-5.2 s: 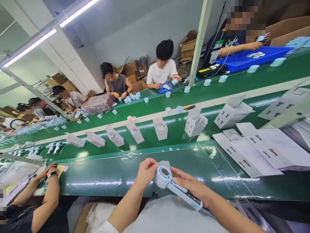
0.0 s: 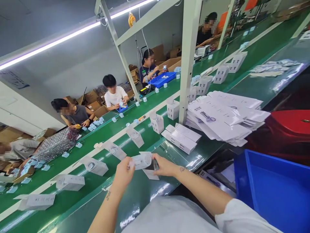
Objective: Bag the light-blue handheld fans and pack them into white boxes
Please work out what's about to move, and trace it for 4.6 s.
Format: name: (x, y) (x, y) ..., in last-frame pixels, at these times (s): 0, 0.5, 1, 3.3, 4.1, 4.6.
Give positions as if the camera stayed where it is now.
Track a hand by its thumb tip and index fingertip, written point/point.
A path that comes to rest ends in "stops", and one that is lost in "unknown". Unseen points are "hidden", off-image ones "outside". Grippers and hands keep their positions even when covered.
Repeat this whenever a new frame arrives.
light-blue handheld fan: (141, 161) (147, 165) hidden hidden hidden hidden
translucent white protective bag: (140, 161) (146, 164) hidden hidden hidden hidden
small white product box: (152, 170) (150, 168) (149, 165) (73, 213) (126, 183) (129, 189)
left hand: (133, 165)/(135, 164) (144, 173)/(147, 169) (148, 176)/(152, 171) (67, 230)/(77, 215) outside outside
right hand: (154, 174)/(150, 160) (156, 179)/(150, 160) (158, 177)/(151, 166) (91, 217)/(89, 197) (131, 193)/(126, 174) unknown

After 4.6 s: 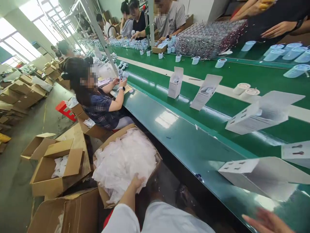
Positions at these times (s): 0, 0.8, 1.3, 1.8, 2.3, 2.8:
translucent white protective bag: hidden hidden (152, 168) (152, 173) (165, 178) outside
left hand: (146, 178)/(144, 175) (135, 157)/(135, 152) (130, 156)/(128, 157) (126, 166)/(125, 163) (165, 175)/(166, 172) outside

